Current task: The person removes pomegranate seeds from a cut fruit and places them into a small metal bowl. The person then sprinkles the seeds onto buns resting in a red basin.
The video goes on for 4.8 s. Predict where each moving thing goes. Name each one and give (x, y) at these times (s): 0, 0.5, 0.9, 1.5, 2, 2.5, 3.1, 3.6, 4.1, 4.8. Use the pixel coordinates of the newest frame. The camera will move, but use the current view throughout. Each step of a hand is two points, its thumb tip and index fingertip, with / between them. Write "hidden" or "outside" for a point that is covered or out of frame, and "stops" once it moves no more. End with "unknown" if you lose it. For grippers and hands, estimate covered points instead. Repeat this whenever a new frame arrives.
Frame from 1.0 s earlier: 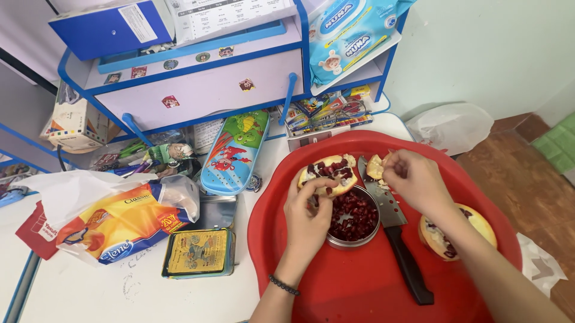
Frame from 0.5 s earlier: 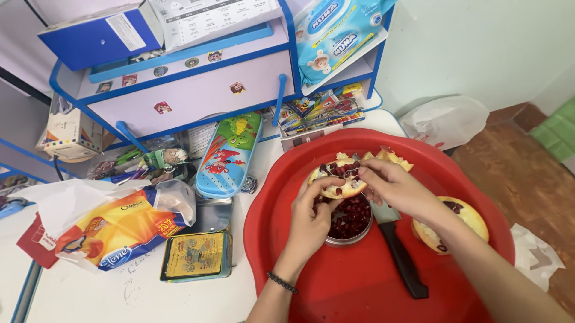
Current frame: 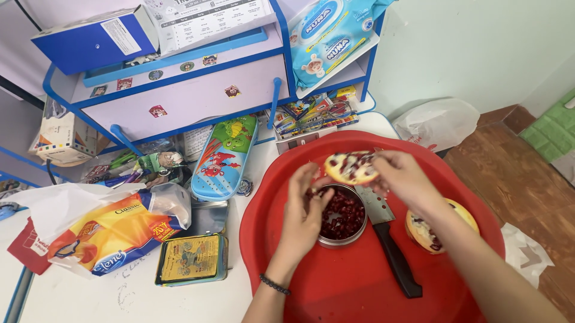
pomegranate wedge with seeds: (352, 168) (365, 166) (364, 175) stops
small pomegranate seed cluster with pith: (316, 191) (312, 184) (307, 187) (320, 188) (325, 176) (330, 182) (333, 184) (333, 187) hidden hidden
left hand: (317, 195)/(314, 164) (313, 183)/(309, 164) (302, 180)/(307, 172) (320, 187)/(324, 184) (321, 176)/(333, 164) (323, 183)/(329, 174) (325, 186)/(334, 177) (331, 195)/(333, 182) (338, 195)/(336, 187) (299, 169)/(305, 161)
right hand: (374, 161)/(365, 168) (385, 159)/(388, 168) (395, 155)/(400, 159) (367, 202)/(370, 195) (335, 185)/(333, 171) (338, 180)/(336, 174) (355, 165)/(352, 164) (358, 154)/(354, 153) (351, 162)/(347, 149) (369, 163)/(362, 157)

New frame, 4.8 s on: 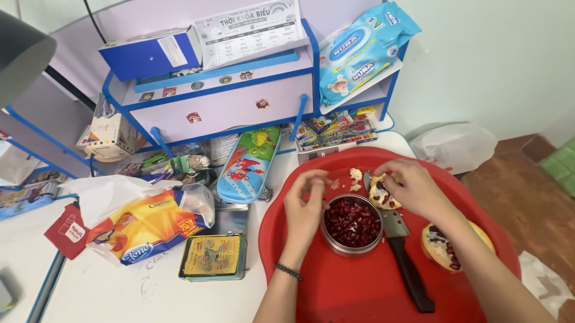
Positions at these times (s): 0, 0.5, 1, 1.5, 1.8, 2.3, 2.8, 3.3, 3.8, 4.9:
white tissue: (110, 194) (110, 194) (130, 175) (388, 197) (384, 195) (331, 153) (323, 190) (293, 201) stops
left hand: (319, 180)/(326, 173) (268, 181)/(266, 162) (99, 165)/(86, 163) (369, 170)/(375, 148) (363, 195)/(371, 163) (314, 156)/(315, 145) (314, 188)/(313, 184) (359, 212)/(350, 193) (349, 206)/(350, 197) (333, 192)/(335, 188)
right hand: (387, 179)/(381, 174) (388, 174)/(380, 160) (387, 169)/(384, 150) (374, 196)/(367, 174) (377, 191)/(365, 186) (361, 192)/(356, 172) (350, 225)/(352, 216) (358, 207)/(362, 201) (362, 201)/(361, 200) (363, 221)/(358, 216)

